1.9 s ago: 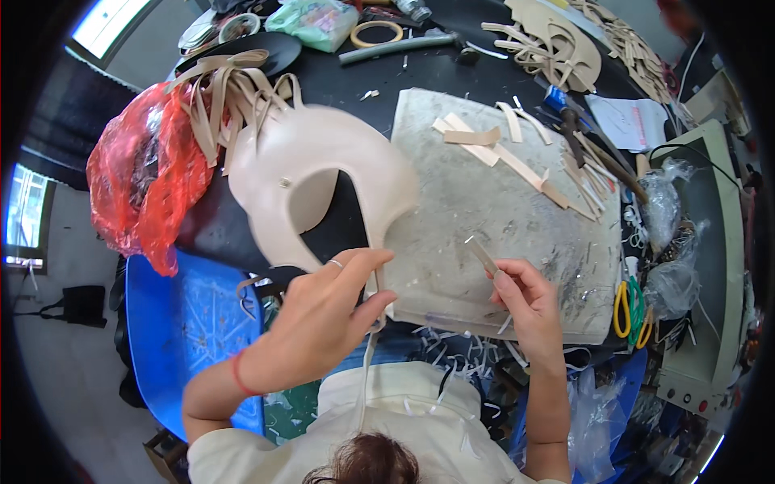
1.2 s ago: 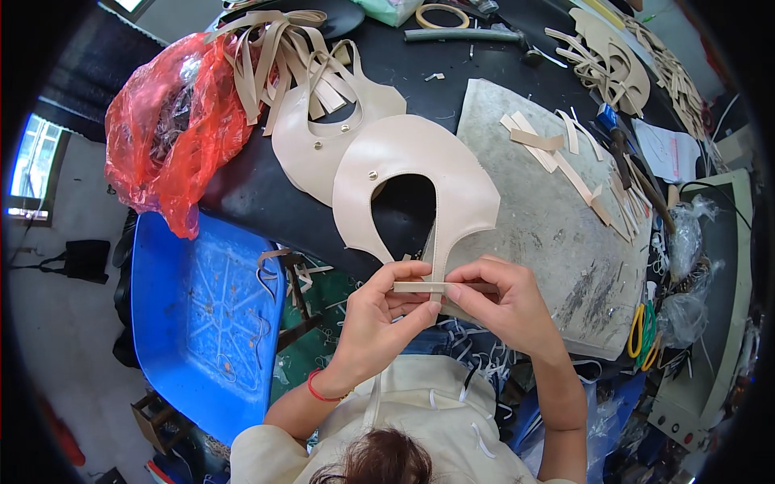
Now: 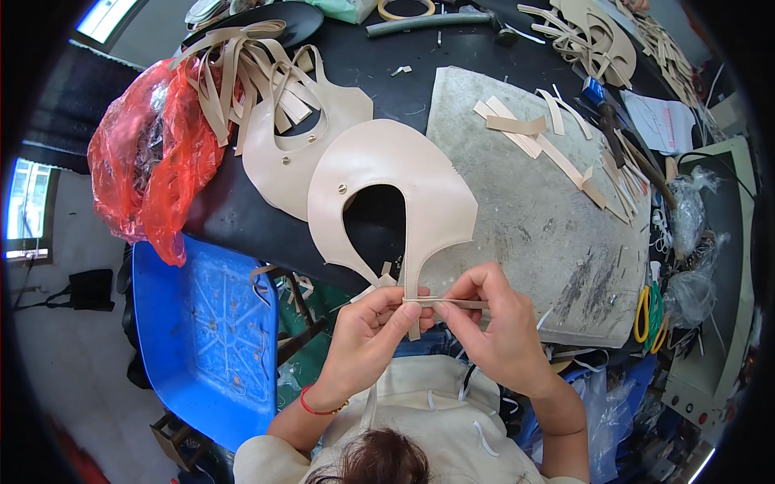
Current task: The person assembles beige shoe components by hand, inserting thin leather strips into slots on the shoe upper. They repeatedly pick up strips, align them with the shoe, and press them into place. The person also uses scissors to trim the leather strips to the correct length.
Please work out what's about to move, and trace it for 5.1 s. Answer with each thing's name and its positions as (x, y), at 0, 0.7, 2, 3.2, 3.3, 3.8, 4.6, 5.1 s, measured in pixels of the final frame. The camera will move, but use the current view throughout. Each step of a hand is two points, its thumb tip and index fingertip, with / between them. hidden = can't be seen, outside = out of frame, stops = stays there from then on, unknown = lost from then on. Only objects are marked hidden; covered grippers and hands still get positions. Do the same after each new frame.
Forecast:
beige leather shoe upper: (390, 169) (398, 169) (396, 167) (409, 169) (412, 172) outside (608, 30) (608, 30)
thin beige leather strip: (448, 302) (437, 305) (472, 288) (469, 293) (475, 299) (639, 136) hidden hidden
wide beige leather strip: (559, 161) (559, 161) (473, 276) (472, 285) (477, 294) (618, 127) hidden hidden
left hand: (415, 306)/(425, 290) (421, 309)/(425, 302) (441, 293)/(448, 284) (439, 290)/(438, 268) (435, 297)/(437, 273) (613, 114)/(622, 83) (496, 310)/(507, 288) (490, 300)/(497, 298)
right hand: (448, 305)/(462, 290) (447, 311)/(443, 297) (509, 290)/(507, 269) (487, 294)/(490, 269) (465, 308)/(465, 289) (605, 268)/(608, 251) (613, 243)/(613, 239) (513, 311)/(520, 295)

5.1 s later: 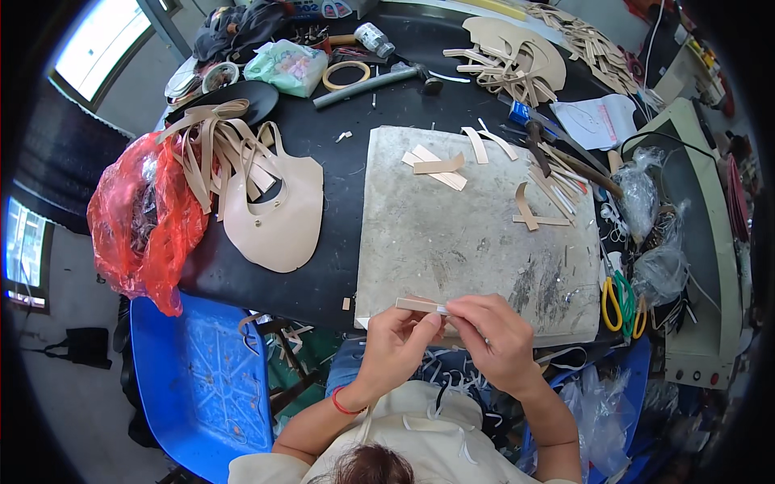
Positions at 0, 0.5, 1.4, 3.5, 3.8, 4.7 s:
beige leather shoe upper: (274, 221) (274, 221) (274, 221) (289, 256) (297, 297) (384, 321)
thin beige leather strip: (430, 307) (440, 323) (408, 296) (448, 268) (449, 282) (425, 312)
left hand: (435, 316)/(443, 314) (430, 328)/(434, 327) (407, 301)/(419, 299) (332, 226)/(316, 205) (306, 265)/(302, 241) (405, 311)/(407, 288)
right hand: (457, 322)/(456, 306) (460, 329)/(463, 320) (549, 271)/(545, 259) (467, 280)/(464, 268) (467, 290)/(460, 281) (436, 318)/(433, 310)

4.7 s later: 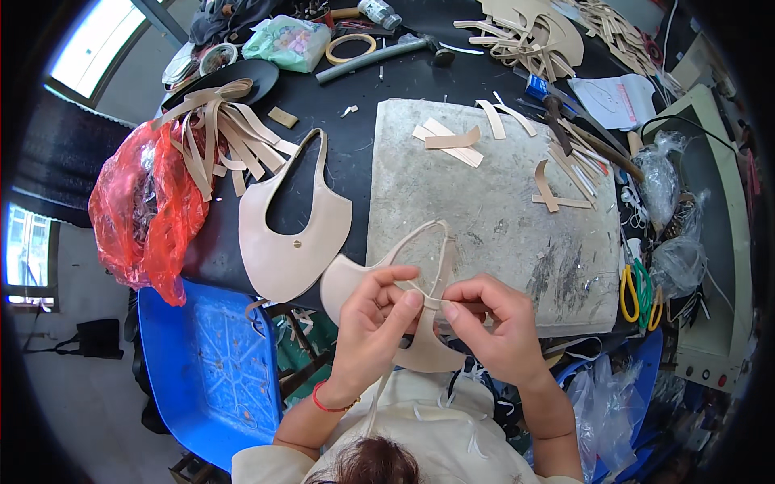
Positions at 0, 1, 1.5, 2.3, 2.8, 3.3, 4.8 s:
beige leather shoe upper: (394, 309) (362, 311) (350, 293) (387, 322) (376, 323) (364, 315) (303, 197)
thin beige leather strip: (438, 300) (452, 306) (420, 298) (451, 308) (459, 303) (432, 301) (344, 297)
wide beige leather strip: (544, 186) (544, 186) (542, 177) (458, 293) (462, 292) (434, 293) (351, 298)
thin beige leather strip: (564, 201) (564, 201) (564, 201) (564, 201) (564, 201) (564, 201) (462, 303)
left hand: (417, 299)/(419, 274) (433, 314)/(435, 300) (395, 305)/(398, 297) (424, 313)/(424, 303) (448, 299)/(438, 286) (406, 308)/(395, 291) (456, 310)/(454, 307)
right hand: (450, 307)/(446, 298) (455, 312)/(459, 289) (553, 191)/(558, 181) (496, 294)/(495, 277) (488, 292)/(491, 282) (535, 257)/(541, 246) (479, 324)/(483, 297)

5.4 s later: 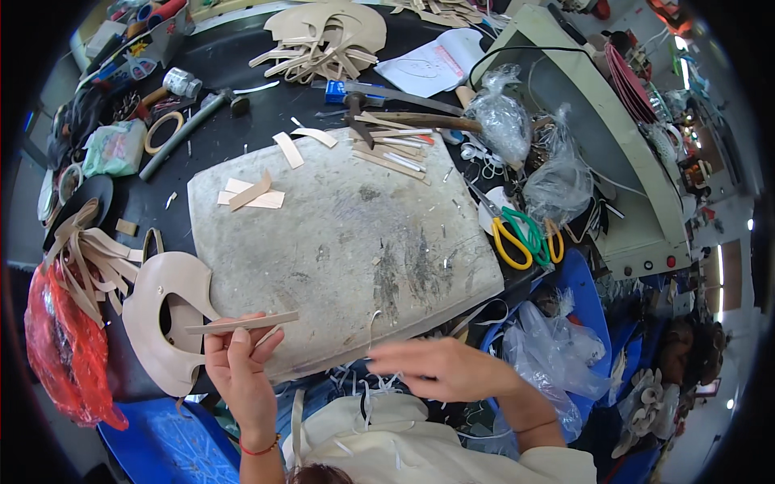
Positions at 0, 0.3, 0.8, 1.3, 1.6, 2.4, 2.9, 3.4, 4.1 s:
beige leather shoe upper: (155, 300) (155, 300) (155, 300) (155, 300) (155, 300) (155, 300) (171, 284) (179, 284) (177, 288)
wide beige leather strip: (225, 372) (225, 372) (225, 372) (225, 372) (225, 372) hidden hidden (210, 383) hidden
thin beige leather strip: (242, 323) (275, 334) (292, 337) (278, 333) (271, 331) (288, 300) (277, 338) (242, 360) (227, 375)
left hand: (239, 331)/(239, 319) (268, 336)/(269, 322) (277, 328)/(281, 316) (290, 334)/(294, 326) (287, 333)/(292, 325) (225, 329)/(197, 321) (232, 372)/(216, 348) (252, 367)/(252, 358) (245, 382)/(237, 356)
right hand: (405, 360)/(396, 356) (467, 204)/(463, 191) (443, 188)/(444, 183) (332, 343)/(324, 325) (324, 339)/(324, 325) (307, 309)/(293, 288) (308, 320)/(293, 295) (297, 353)/(271, 333) (255, 364)/(253, 358)

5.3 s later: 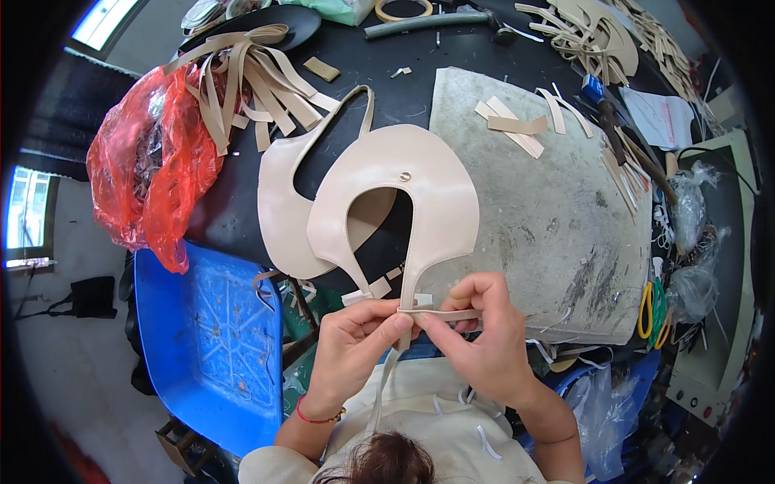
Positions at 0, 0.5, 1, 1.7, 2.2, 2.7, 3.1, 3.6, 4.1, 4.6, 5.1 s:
beige leather shoe upper: (395, 174) (392, 171) (391, 171) (373, 165) (438, 181) (439, 184) (434, 185) (438, 193) (643, 15) (615, 31) (615, 31)
thin beige leather strip: (363, 299) (366, 292) (366, 290) (390, 303) (407, 312) (398, 318) (399, 324) hidden hidden hidden hidden
wide beige leather strip: (361, 294) (364, 287) (364, 286) (387, 299) (403, 308) (395, 313) (396, 319) hidden hidden hidden hidden
thin beige leather strip: (441, 313) (440, 309) (432, 302) (430, 282) (490, 306) (501, 299) (504, 300) (481, 325) (667, 96) hidden hidden
wide beige leather strip: (517, 125) (517, 125) (517, 125) (479, 261) (492, 295) (501, 290) (503, 294) (479, 318) (663, 89) hidden hidden
thin beige leather strip: hidden hidden hidden hidden hidden hidden hidden hidden hidden (607, 171) (489, 275)
left hand: (403, 317)/(413, 304) (408, 312)/(414, 300) (417, 311)/(419, 295) (409, 295)/(409, 283) (480, 315)/(475, 301) (481, 302)/(472, 285) (483, 302)/(474, 290) (451, 316)/(454, 301) (656, 91)/(652, 58) (484, 281)/(499, 254) (502, 297)/(501, 289)
right hand: (429, 314)/(443, 295) (440, 316)/(444, 297) (450, 300)/(453, 280) (519, 275)/(518, 264) (529, 297)/(526, 286) (529, 293)/(532, 288) (550, 292)/(561, 286) (483, 333)/(485, 316) (591, 310)/(594, 300) (621, 196)/(619, 193) (521, 298)/(526, 285)

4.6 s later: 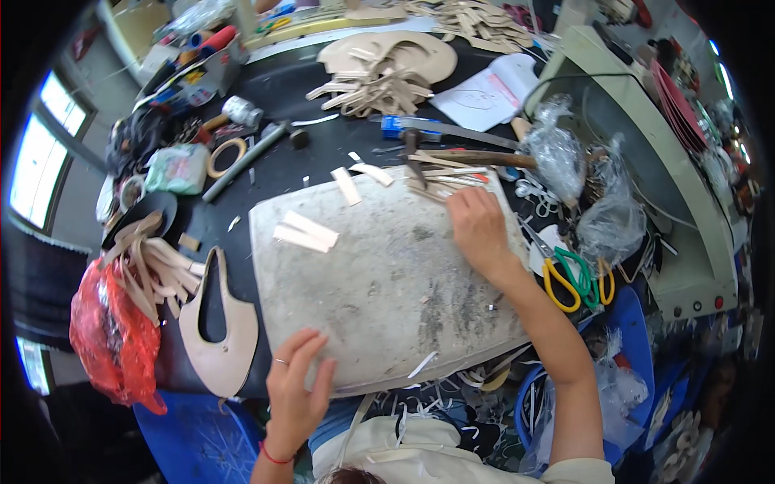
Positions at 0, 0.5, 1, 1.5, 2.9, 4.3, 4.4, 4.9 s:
thin beige leather strip: (436, 196) (334, 352) (337, 374) (316, 350) (337, 363) (327, 352) stops
clear plastic bag: (612, 224) (612, 224) (612, 224) (612, 224) (590, 268) (572, 286) stops
left hand: (331, 359)/(326, 336) (352, 365)/(357, 356) (342, 374)/(345, 373) (306, 351)/(319, 345) (332, 369)/(340, 361) (326, 361)/(335, 351) stops
right hand: (463, 208)/(461, 206) (363, 361)/(358, 351) (355, 372)/(351, 366) (532, 321)/(530, 307) (587, 245)/(582, 233) (434, 314)/(430, 302) (404, 347)/(398, 330) (371, 367)/(366, 348)

